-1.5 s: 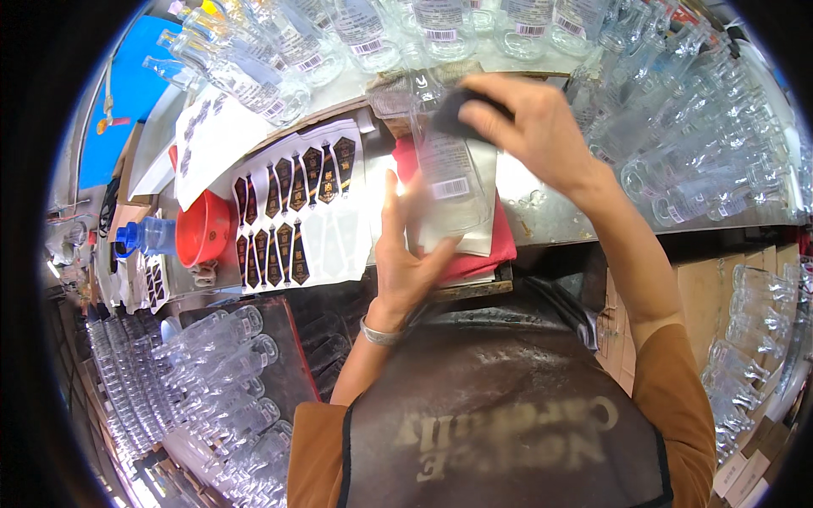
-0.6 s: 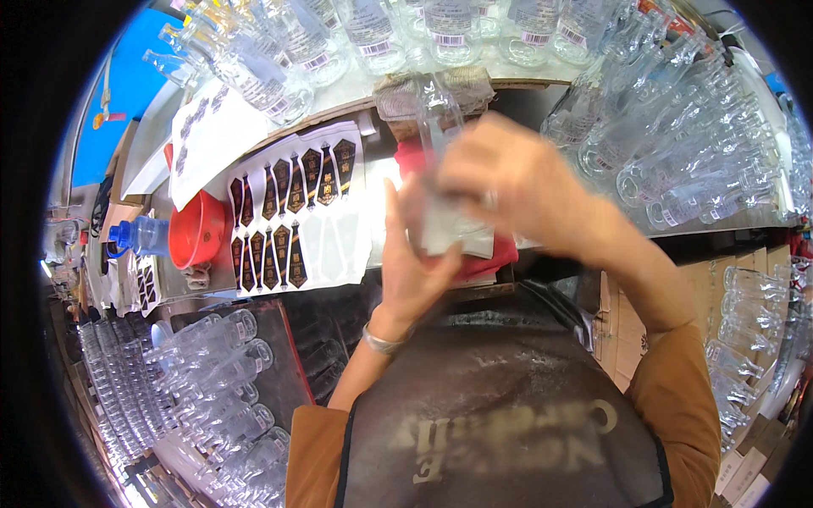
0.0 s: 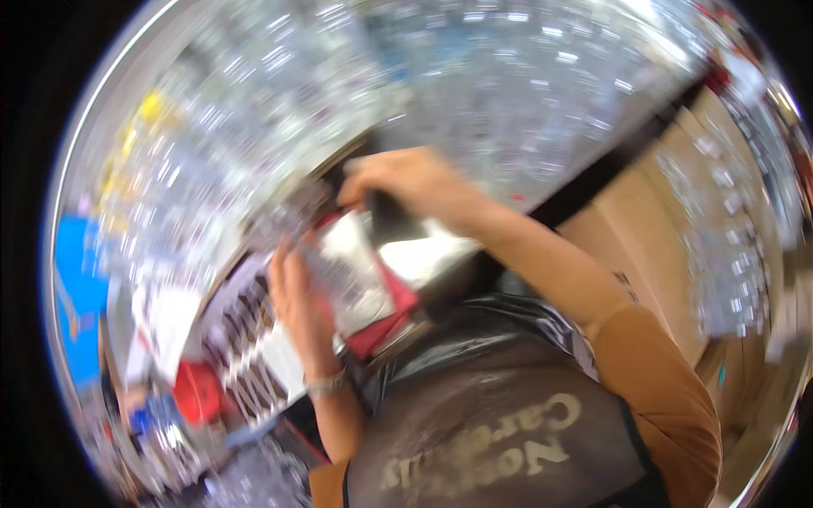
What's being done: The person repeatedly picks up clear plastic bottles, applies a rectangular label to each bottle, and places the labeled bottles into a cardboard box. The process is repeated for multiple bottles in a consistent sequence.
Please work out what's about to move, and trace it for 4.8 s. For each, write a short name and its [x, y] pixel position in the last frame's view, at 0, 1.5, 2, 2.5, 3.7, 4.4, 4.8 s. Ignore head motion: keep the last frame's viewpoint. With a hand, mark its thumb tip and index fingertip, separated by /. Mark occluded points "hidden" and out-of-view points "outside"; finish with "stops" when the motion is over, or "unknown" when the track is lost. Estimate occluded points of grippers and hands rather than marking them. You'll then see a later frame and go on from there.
black scraper card: [391, 221] [738, 238] [707, 190] [711, 197] [738, 230] [657, 203] [710, 276]
clear bottle: [340, 273] [720, 239] stops
clear bottle: hidden [719, 190] [697, 181] [699, 188] [690, 246] [474, 254] [474, 256]
left hand: [298, 257]/[290, 233] [511, 262]/[497, 213] [485, 261]/[474, 216] [499, 260]/[489, 216] [617, 284]/[624, 198] [547, 310]/[487, 225] [537, 315]/[493, 227]
right hand: [356, 188]/[341, 190] [750, 198]/[761, 194] [717, 163]/[720, 163] [721, 170]/[728, 164] [732, 214]/[736, 179] [668, 181]/[667, 180] [726, 238]/[732, 236]

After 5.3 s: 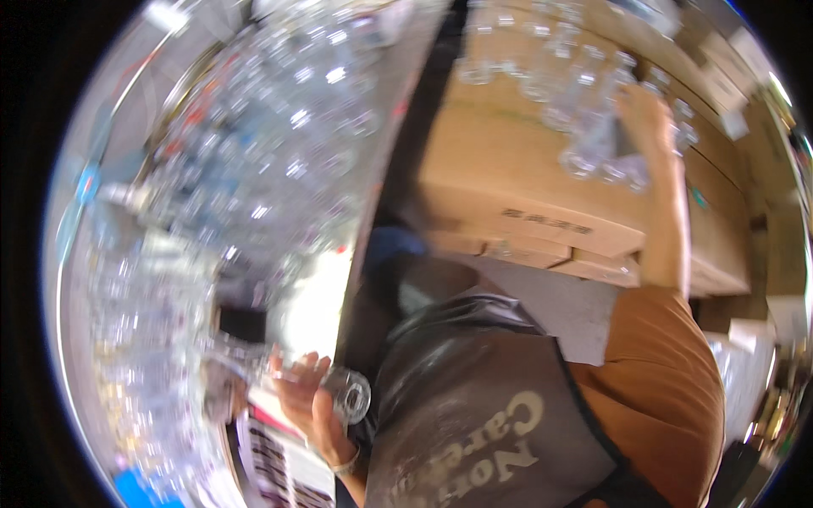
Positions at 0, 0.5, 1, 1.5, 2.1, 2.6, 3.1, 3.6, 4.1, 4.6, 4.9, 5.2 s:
black scraper card: [625, 137] [617, 141] [328, 370] [322, 389] [340, 370] [343, 349] [328, 353] [318, 380] [300, 383] [299, 381] [315, 379] [316, 382]
clear bottle: [295, 377] [268, 388] [259, 394] [263, 395] [255, 394] [255, 394] [255, 394] [256, 395] [262, 395] stops
black tie-shaped label: hidden hidden [310, 488] [310, 488] [310, 488] [321, 485] [292, 459] [249, 411] [262, 403] [256, 401] stops
left hand: [321, 389]/[275, 348] [256, 389]/[248, 374] [285, 410]/[242, 420] [314, 404]/[261, 414] [317, 425]/[275, 435] [343, 486]/[326, 488] [242, 422]/[231, 416] [263, 409]/[237, 400] [258, 397]/[226, 389] [260, 398]/[225, 397] [283, 405]/[250, 404] [278, 406]/[251, 400]
right hand: [618, 96]/[622, 90] [594, 77]/[591, 51] [279, 370]/[273, 358] [279, 383]/[269, 373] [304, 366]/[286, 353] [300, 341]/[293, 337] [286, 346]/[281, 341] [280, 383]/[271, 371] [260, 390]/[254, 370] [259, 391]/[255, 369] [275, 393]/[267, 369] [275, 392]/[263, 372]

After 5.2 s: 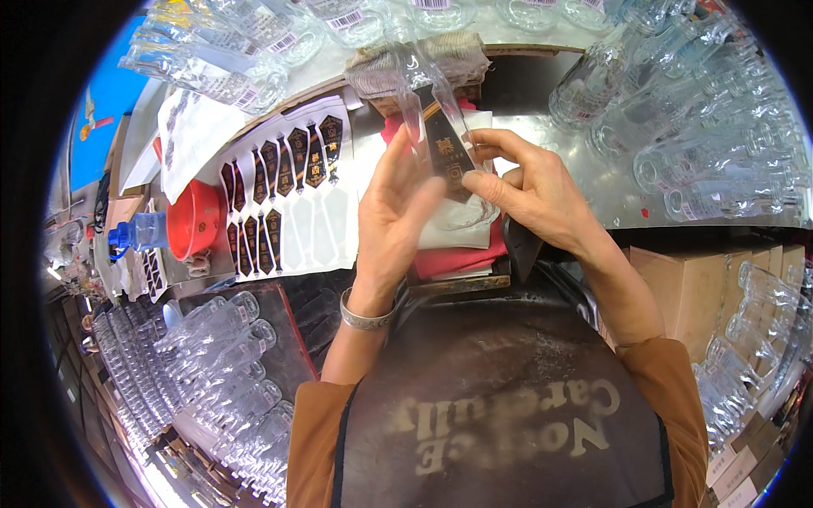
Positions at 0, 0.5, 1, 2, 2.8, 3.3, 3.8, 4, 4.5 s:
black scraper card: [522, 244] [523, 247] [543, 169] [529, 155] [443, 35] [459, 86] [499, 145] [497, 143] [507, 138]
left hand: [439, 185]/[409, 128] [441, 186]/[407, 128] [441, 159]/[420, 95] [447, 156]/[419, 93] [453, 157]/[378, 85] [425, 145]/[368, 95] [397, 80]/[437, 105] [402, 81]/[437, 103] [393, 83]/[431, 109]
right hand: [471, 181]/[473, 139] [470, 184]/[472, 143] [566, 121]/[534, 132] [545, 135]/[530, 119] [443, 34]/[417, 10] [445, 87]/[417, 64] [429, 72]/[464, 109] [419, 77]/[465, 110] [440, 66]/[466, 101]

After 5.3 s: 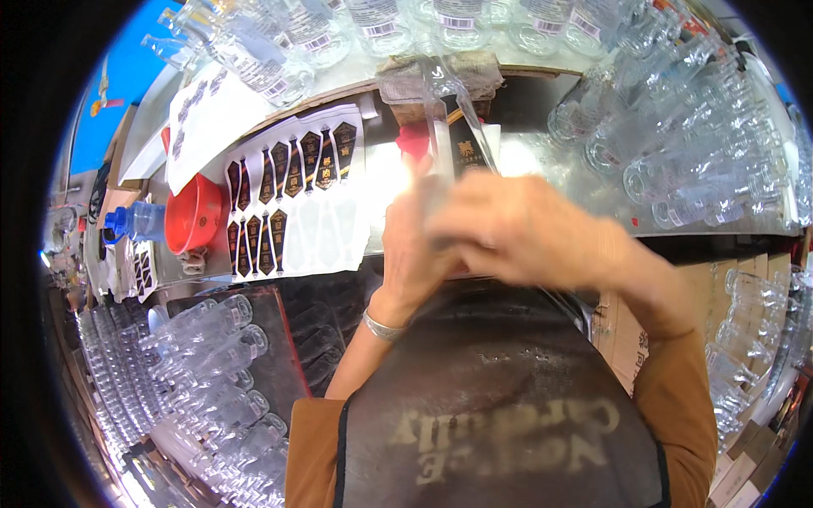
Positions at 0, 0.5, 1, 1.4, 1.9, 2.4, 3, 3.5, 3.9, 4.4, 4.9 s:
black scraper card: [438, 210] [465, 76] [460, 254] [448, 231] [435, 204] [464, 147] [550, 227] hidden hidden hidden hidden
clear bottle: [462, 146] [456, 155] [458, 157] [453, 157] [455, 143] [452, 162] [467, 150] [454, 144] stops
black tie-shaped label: [466, 150] [456, 162] [458, 161] [462, 143] [459, 141] [453, 168] [453, 160] [453, 152] [453, 152] [453, 152] hidden
clear barcode label: hidden hidden hidden hidden hidden hidden hidden [162, 147] [189, 135] [210, 152] [263, 145]
left hand: [474, 236]/[409, 152] [462, 232]/[397, 153] [457, 230]/[394, 152] [468, 230]/[405, 154] [465, 232]/[413, 155] [457, 233]/[396, 154] [484, 224]/[403, 140] [309, 152]/[254, 129] [220, 127]/[195, 137] [218, 168]/[215, 156] [483, 219]/[469, 147]
right hand: [464, 221]/[454, 210] [471, 115]/[456, 93] [498, 243]/[485, 232] [477, 231]/[469, 211] [474, 191]/[451, 179] [485, 166]/[476, 148] [529, 154]/[498, 183] [529, 203]/[526, 178] [542, 189]/[542, 170] [523, 229]/[523, 171] [492, 222]/[493, 163]

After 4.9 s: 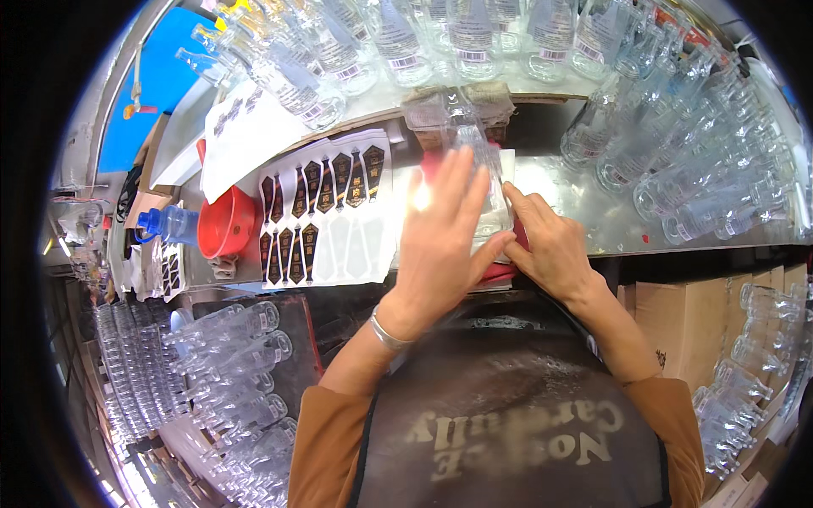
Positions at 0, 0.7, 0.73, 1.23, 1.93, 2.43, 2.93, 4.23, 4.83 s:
black scraper card: hidden [537, 245] [537, 249] [531, 248] [514, 153] [538, 143] [534, 156] [447, 206] [460, 213]
clear barcode label: [304, 163] [479, 176] [480, 180] [480, 176] [480, 183] [480, 182] [483, 182] hidden [470, 179]
left hand: [498, 235]/[484, 170] [465, 195]/[459, 145] [466, 195]/[459, 146] [472, 195]/[459, 148] [473, 198]/[465, 150] [483, 193]/[471, 143] [485, 195]/[472, 145] [486, 245]/[437, 184] [467, 247]/[413, 180]
right hand: [508, 240]/[508, 184] [497, 180]/[493, 160] [495, 184]/[492, 161] [492, 188]/[491, 163] [518, 141]/[512, 111] [544, 128]/[533, 108] [539, 142]/[532, 122] [462, 174]/[449, 163] [491, 194]/[488, 180]

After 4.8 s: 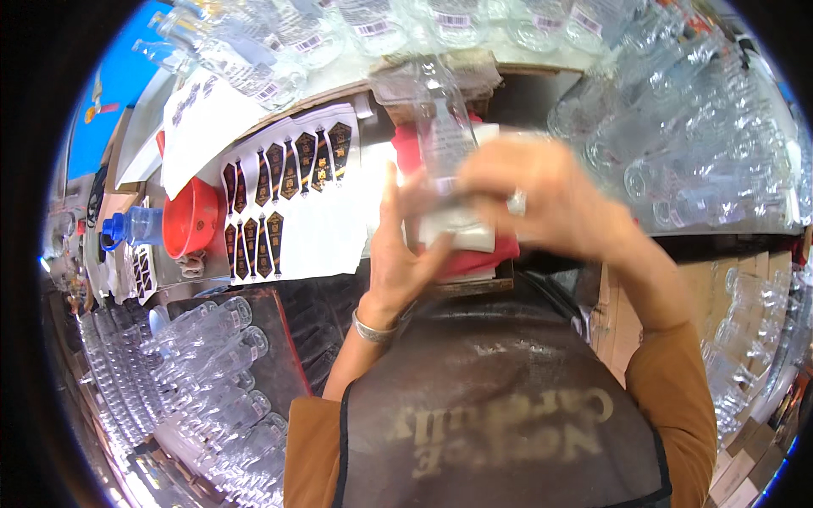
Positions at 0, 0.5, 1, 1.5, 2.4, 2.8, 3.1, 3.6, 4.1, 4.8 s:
black scraper card: [438, 201] [497, 92] [455, 145] [540, 158] [553, 166] stops
clear bottle: [447, 150] [449, 158] [459, 159] [448, 155] [688, 387] [670, 437] [668, 435] [673, 446] stops
clear barcode label: [448, 159] [450, 164] [465, 172] [452, 167] [638, 393] [661, 434] [660, 431] [667, 441] stops
left hand: [446, 233]/[384, 162] [447, 230]/[386, 161] [452, 237]/[394, 160] [415, 116]/[422, 108] [583, 264]/[581, 259] [623, 300]/[621, 298] [625, 309]/[629, 306] [610, 309]/[622, 303] [608, 316]/[624, 300] [515, 395]/[529, 376]
right hand: [475, 179]/[471, 163] [496, 112]/[493, 82] [478, 142]/[468, 124] [543, 176]/[549, 157] [713, 415]/[727, 407] [693, 448]/[695, 453] [694, 447]/[697, 452] [683, 449]/[688, 450] [584, 359]/[575, 363] [564, 395]/[558, 391]

